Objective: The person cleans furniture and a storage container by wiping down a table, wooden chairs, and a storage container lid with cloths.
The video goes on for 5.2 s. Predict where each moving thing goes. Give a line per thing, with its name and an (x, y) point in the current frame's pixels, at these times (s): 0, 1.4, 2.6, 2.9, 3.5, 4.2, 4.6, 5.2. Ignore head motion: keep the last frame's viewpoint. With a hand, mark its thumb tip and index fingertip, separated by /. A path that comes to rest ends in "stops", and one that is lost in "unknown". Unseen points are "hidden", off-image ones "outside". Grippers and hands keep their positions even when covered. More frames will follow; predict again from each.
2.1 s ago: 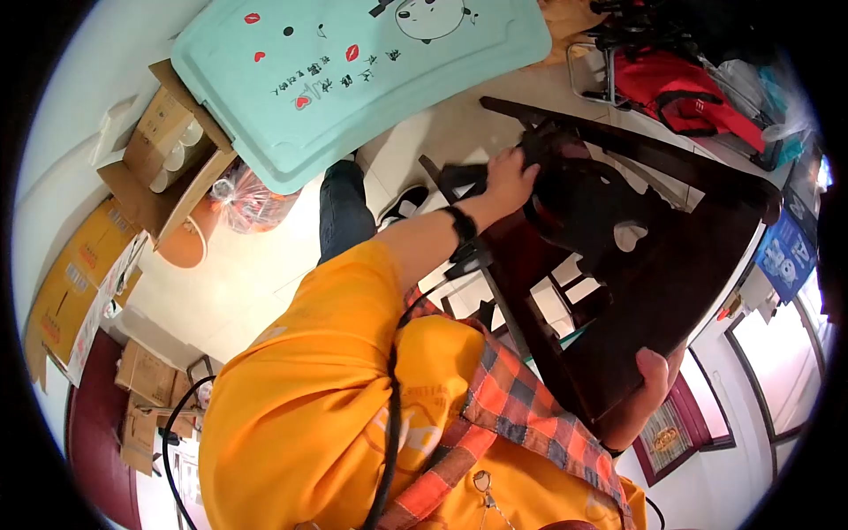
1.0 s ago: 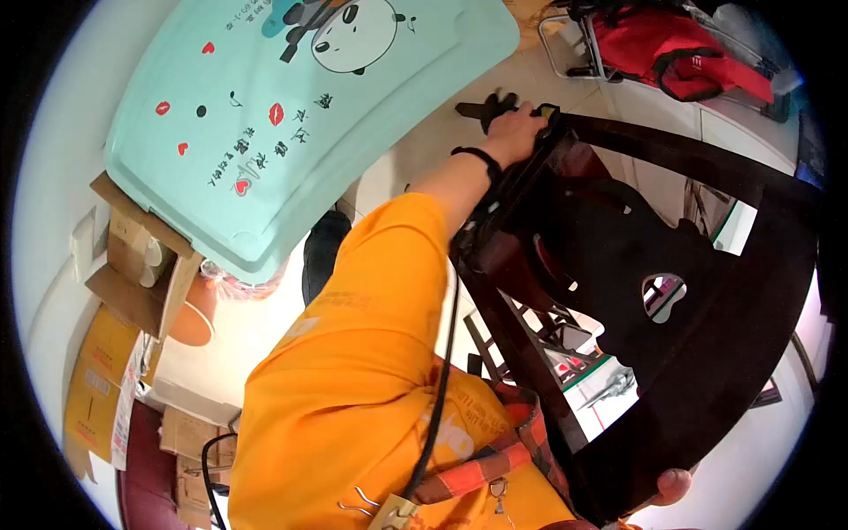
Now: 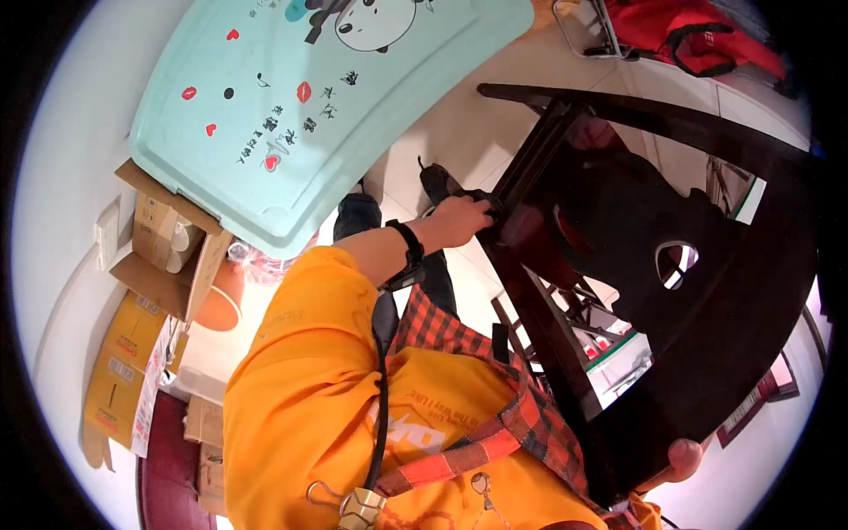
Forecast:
dark wooden chair: (603, 223) (606, 229) (610, 255) (615, 245) hidden hidden hidden (559, 240)
black cleaning cloth: (457, 193) (566, 95) (632, 77) (586, 100) (531, 130) (483, 137) (471, 197) (438, 191)
left hand: (470, 216)/(482, 214) (580, 137)/(592, 136) (664, 134)/(663, 113) (625, 126)/(615, 109) (567, 124)/(565, 117) (490, 105)/(485, 100) (479, 209)/(478, 212) (458, 201)/(456, 191)
right hand: (666, 421)/(688, 353) (655, 422)/(680, 354) (619, 465)/(655, 372) (612, 465)/(642, 377) unknown

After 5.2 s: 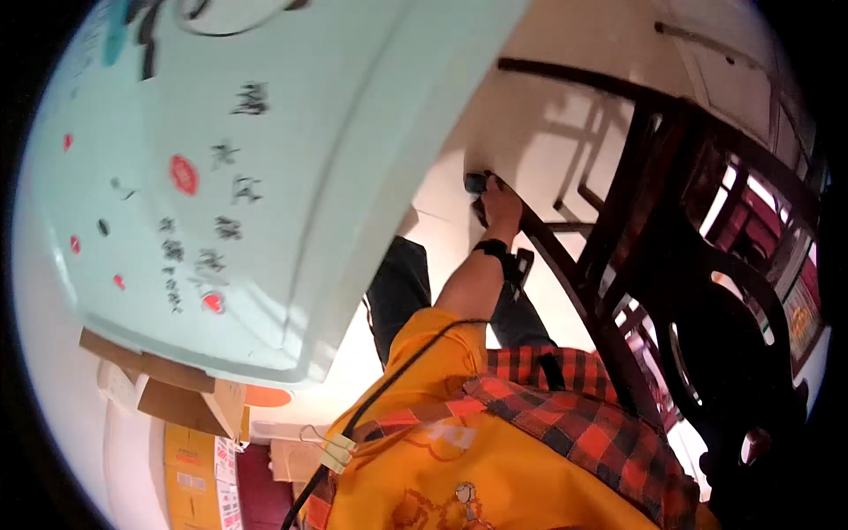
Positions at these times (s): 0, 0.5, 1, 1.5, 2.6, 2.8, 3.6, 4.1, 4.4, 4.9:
dark wooden chair: (669, 252) (714, 287) (716, 266) outside stops
black cleaning cloth: (482, 188) (544, 302) (292, 303) (255, 301) hidden hidden hidden hidden hidden outside
mint green panda container lid: (219, 139) (219, 139) (219, 139) (219, 139) (238, 87) (204, 103) hidden hidden hidden outside
left hand: (513, 200)/(507, 185) (559, 317)/(568, 307) (233, 397)/(154, 379) (225, 358)/(174, 349) (250, 335)/(257, 329) (247, 348)/(233, 353) outside unknown
right hand: (703, 412)/(718, 371) (734, 416)/(750, 372) (787, 312)/(786, 276) unknown

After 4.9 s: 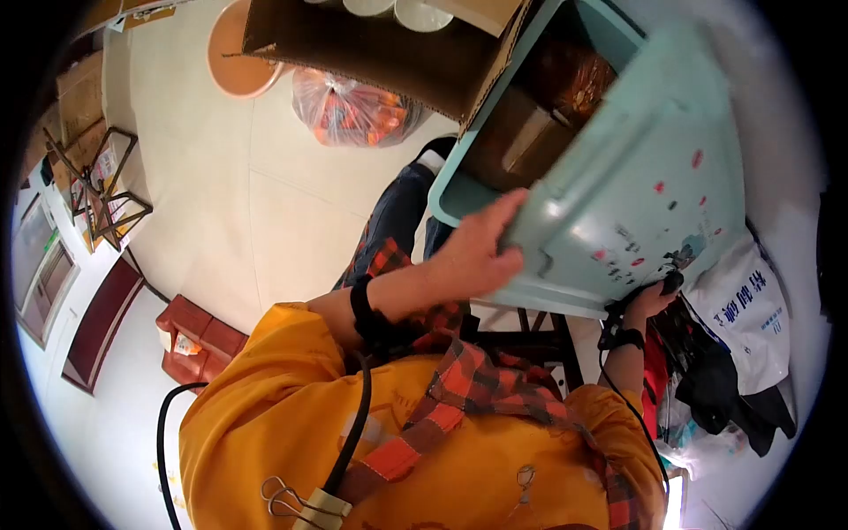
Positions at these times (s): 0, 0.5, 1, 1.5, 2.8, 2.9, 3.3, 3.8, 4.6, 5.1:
black cleaning cloth: (649, 291) (653, 263) (612, 175) (719, 209) (618, 311) (646, 299) (626, 307) (645, 310) (607, 297) (493, 236)
mint green panda container lid: (643, 205) (623, 165) (608, 171) stops
left hand: (518, 247)/(519, 187) (477, 176)/(451, 143) (470, 147)/(448, 128) (446, 171)/(434, 151) (606, 114)/(631, 99) stops
right hand: (662, 277)/(676, 278) (658, 253)/(675, 259) (567, 163)/(594, 142) (704, 193)/(722, 191) (639, 297)/(643, 302) (663, 283)/(665, 290) (638, 302)/(645, 307) (636, 303)/(646, 308) (596, 285)/(601, 292) (513, 250)/(523, 239)

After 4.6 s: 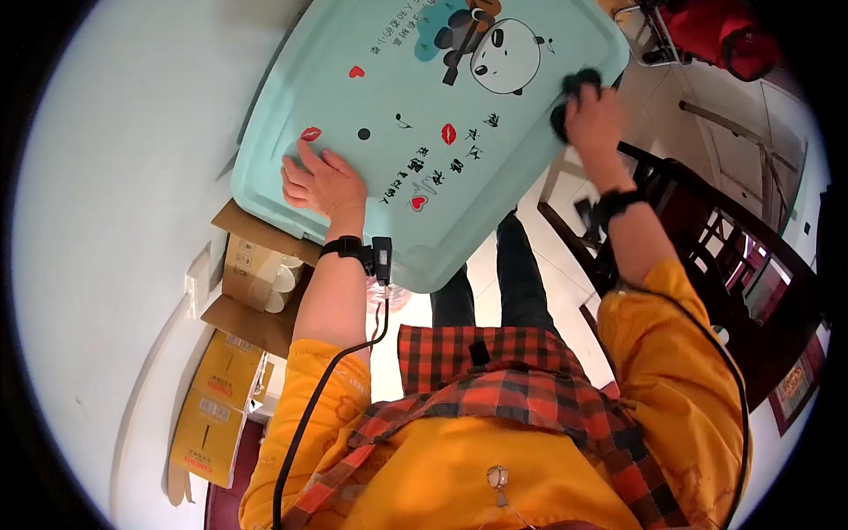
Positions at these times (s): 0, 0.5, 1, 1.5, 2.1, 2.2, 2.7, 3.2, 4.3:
black cleaning cloth: (576, 101) (448, 257) (483, 210) (436, 236) (383, 265) (352, 247) (372, 241) (279, 237) (320, 131)
left hand: (326, 146)/(301, 133) (327, 148)/(301, 135) (327, 147)/(300, 136) (328, 149)/(301, 138) (400, 279)/(356, 271) (401, 275)/(356, 273) (404, 277)/(378, 274) (412, 268)/(406, 269) (410, 269)/(405, 268)
right hand: (559, 114)/(571, 105) (472, 235)/(465, 220) (466, 235)/(459, 227) (392, 247)/(390, 240) (360, 250)/(353, 239) (303, 219)/(297, 210) (368, 252)/(350, 246) (263, 235)/(246, 231) (313, 66)/(292, 68)

